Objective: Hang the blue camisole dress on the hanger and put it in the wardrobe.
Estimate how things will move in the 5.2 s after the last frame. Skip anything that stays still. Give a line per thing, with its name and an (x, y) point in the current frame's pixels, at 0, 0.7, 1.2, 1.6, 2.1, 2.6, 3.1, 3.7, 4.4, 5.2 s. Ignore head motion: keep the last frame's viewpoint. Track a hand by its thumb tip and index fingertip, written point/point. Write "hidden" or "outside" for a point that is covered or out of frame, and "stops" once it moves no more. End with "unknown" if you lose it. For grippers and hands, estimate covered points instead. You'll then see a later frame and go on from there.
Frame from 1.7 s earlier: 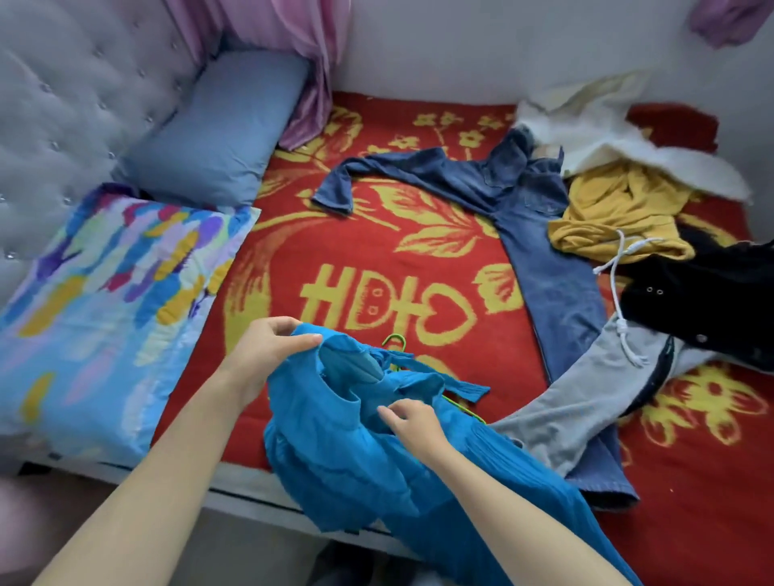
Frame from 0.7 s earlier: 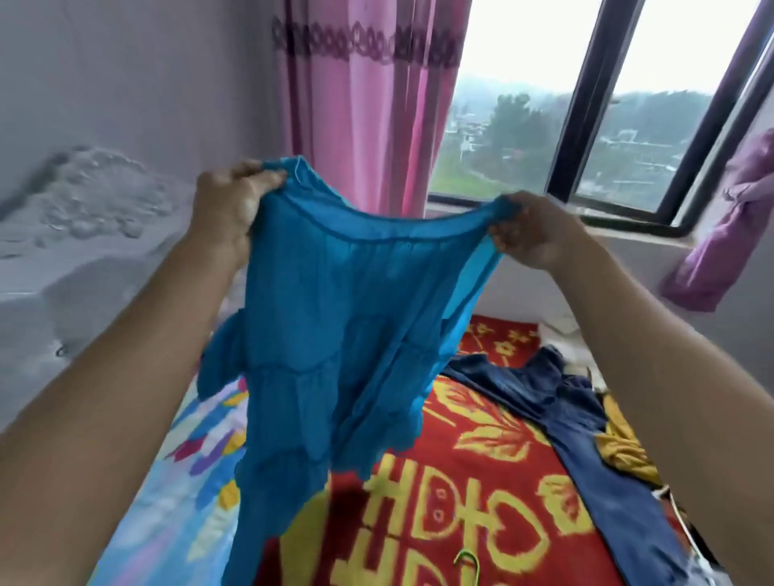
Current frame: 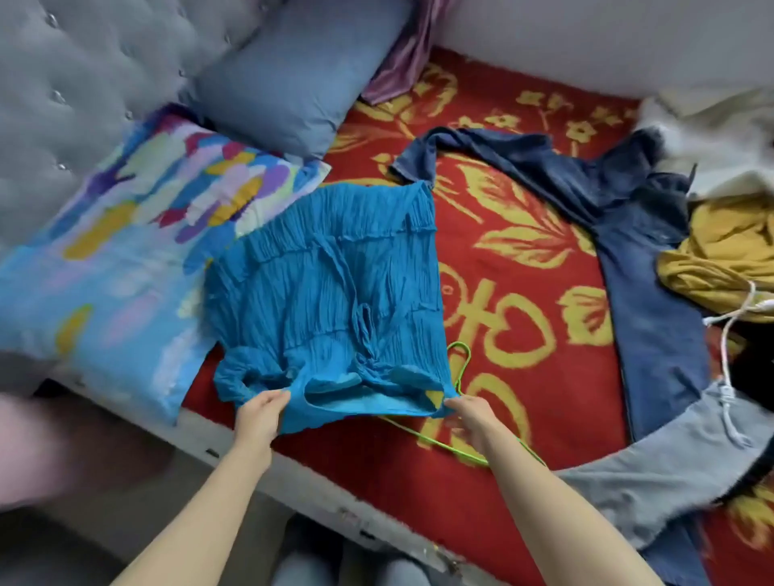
blue camisole dress: (333, 296) (348, 314) (334, 303) (313, 290) (245, 301) (152, 276) (149, 257) (174, 272) (130, 237) (2, 277)
lime-yellow wire hanger: (453, 417) (476, 437) (536, 341) (473, 313) (342, 238) (242, 3) outside hidden outside hidden
left hand: (287, 395)/(294, 396) (299, 430)/(308, 430) (286, 371)/(293, 372) (245, 308)/(242, 312) (150, 168)/(135, 124) outside outside outside outside unknown
right hand: (443, 407)/(444, 408) (509, 438)/(491, 433) (546, 338)/(545, 343) (486, 293)/(492, 308) (413, 221)/(411, 254) (295, 235)/(295, 226) (387, 296)/(418, 266) unknown

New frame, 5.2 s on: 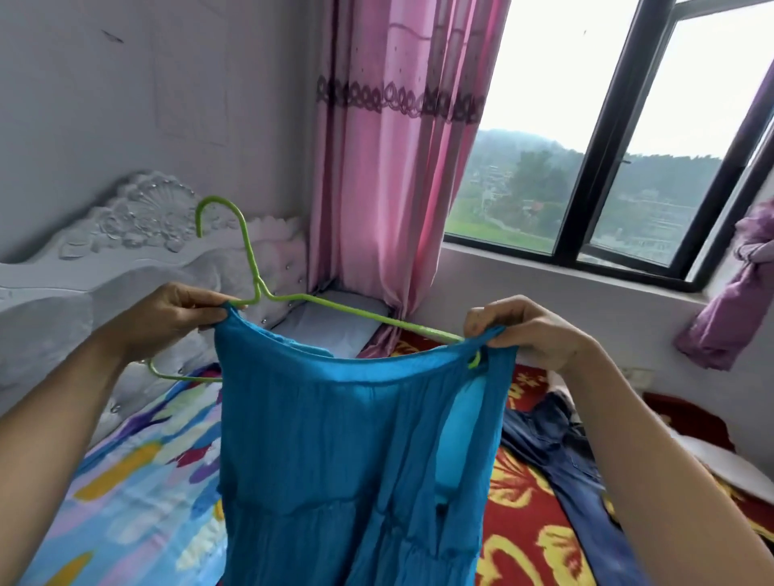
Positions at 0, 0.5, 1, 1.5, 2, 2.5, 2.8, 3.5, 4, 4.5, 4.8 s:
blue camisole dress: (357, 471) (343, 477) (361, 456) (303, 473) hidden hidden hidden hidden hidden hidden hidden
lime-yellow wire hanger: (284, 326) (339, 338) (374, 302) (300, 230) hidden hidden hidden hidden hidden hidden hidden
left hand: (226, 316)/(244, 312) (276, 308)/(293, 299) (233, 315)/(247, 311) (5, 258)/(46, 211) unknown
right hand: (488, 343)/(474, 337) (410, 327)/(406, 336) (434, 293)/(430, 303) (337, 149)/(355, 189) unknown

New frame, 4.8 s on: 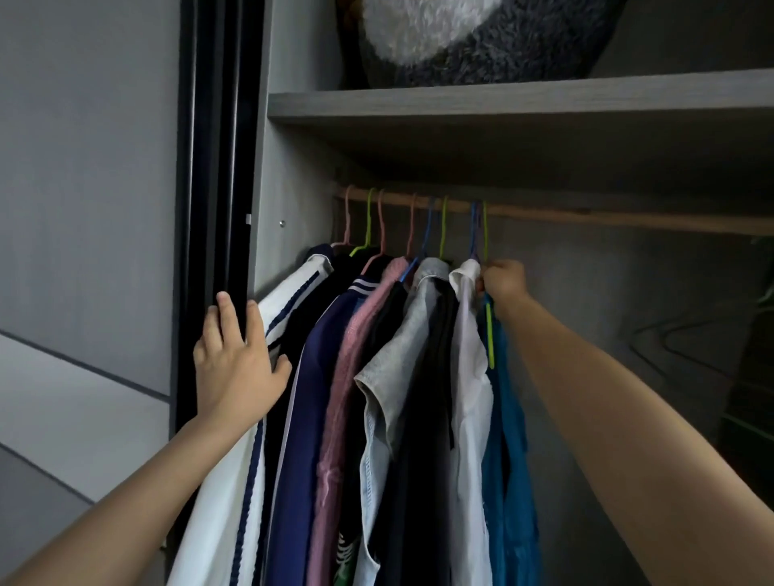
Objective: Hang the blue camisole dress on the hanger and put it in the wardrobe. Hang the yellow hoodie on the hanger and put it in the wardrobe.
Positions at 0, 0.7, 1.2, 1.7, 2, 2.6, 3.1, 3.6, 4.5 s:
blue camisole dress: (510, 459) (577, 555) (577, 555) (577, 555) (577, 555) hidden hidden hidden hidden
lime-yellow wire hanger: (487, 296) (496, 309) (496, 309) (496, 309) (496, 309) hidden hidden hidden hidden
green wire hanger: (714, 344) (714, 344) outside (756, 368) outside hidden hidden hidden hidden
left hand: (275, 377)/(245, 321) (525, 360)/(507, 336) (543, 459)/(535, 431) (578, 486)/(568, 425) outside/(667, 484) unknown
right hand: (488, 282)/(481, 282) outside outside outside outside unknown

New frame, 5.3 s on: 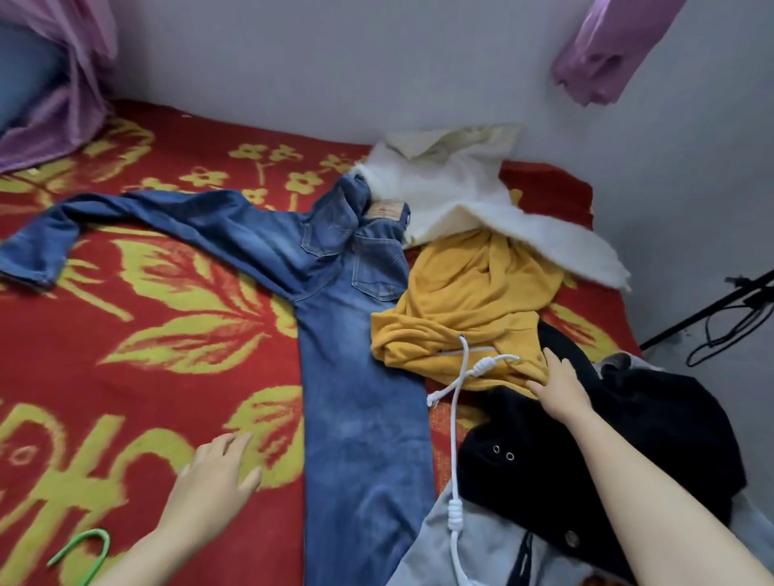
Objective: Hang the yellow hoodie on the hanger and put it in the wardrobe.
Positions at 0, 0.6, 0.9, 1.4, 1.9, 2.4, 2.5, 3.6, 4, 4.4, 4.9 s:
green wire hanger: (82, 562) (82, 562) (82, 562) (82, 562) (82, 562) (82, 562) (82, 562) (82, 562) (82, 562) (82, 562) outside
yellow hoodie: (469, 312) (463, 341) (404, 446) hidden hidden outside outside outside outside outside outside
left hand: (262, 455)/(253, 417) (297, 538)/(285, 491) (269, 583)/outside unknown
right hand: (524, 382)/(542, 349) (488, 442)/(483, 457) outside unknown

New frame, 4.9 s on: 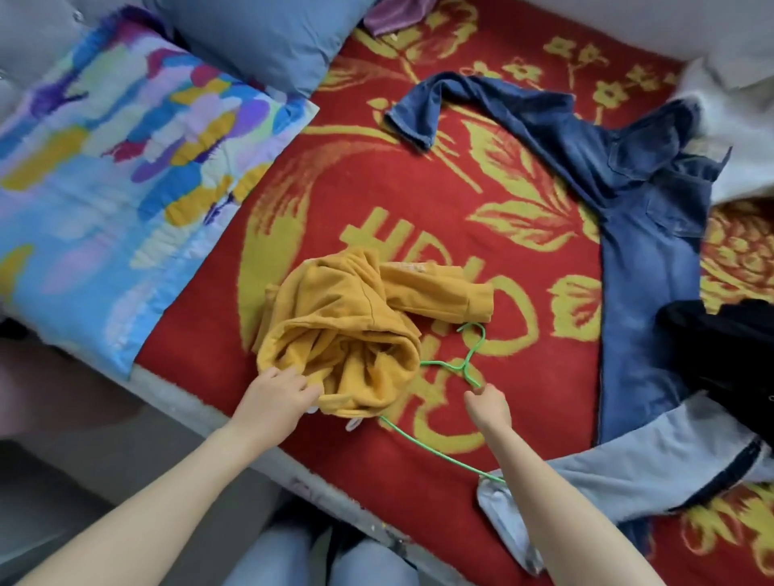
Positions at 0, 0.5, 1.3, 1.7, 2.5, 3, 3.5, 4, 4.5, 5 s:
green wire hanger: (450, 405) (438, 441) (532, 357) (526, 317) (508, 364) (581, 342) (744, 360) (718, 398) (624, 362) (578, 331)
yellow hoodie: (351, 329) (348, 336) (322, 357) (307, 411) (285, 472) (270, 385) (379, 326) (308, 334) (181, 297) (156, 301)
left hand: (285, 406)/(297, 410) (280, 414)/(295, 416) (254, 347)/(264, 355) (343, 236)/(359, 277) (340, 225)/(364, 160) (286, 331)/(149, 164) (214, 104)/(237, 111) unknown
right hand: (468, 396)/(466, 406) (456, 413)/(465, 415) (509, 337)/(518, 342) (491, 278)/(504, 319) (564, 278)/(524, 365) unknown

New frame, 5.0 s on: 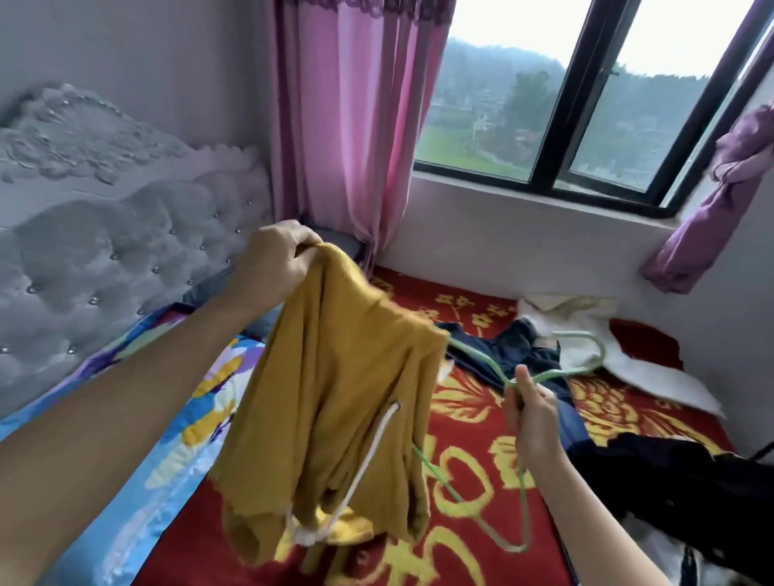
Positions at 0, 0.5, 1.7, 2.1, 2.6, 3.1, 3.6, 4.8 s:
green wire hanger: (472, 417) (497, 411) (481, 413) (492, 413) (500, 409) (486, 371) (466, 374) (402, 249)
yellow hoodie: (333, 399) (371, 425) (353, 427) (361, 432) (354, 393) (335, 397) (333, 410) (294, 379)
left hand: (316, 242)/(322, 240) (320, 357)/(325, 338) (300, 348)/(303, 324) (329, 338)/(334, 331) (319, 256)/(320, 255) (304, 266)/(301, 264) (314, 275)/(340, 222) (310, 215)/(309, 190)
right hand: (508, 366)/(515, 409) (544, 356)/(544, 405) (516, 351)/(522, 404) (529, 359)/(536, 404) (540, 355)/(540, 404) (494, 300)/(505, 347) (476, 291)/(482, 357) (357, 430)/(364, 414)

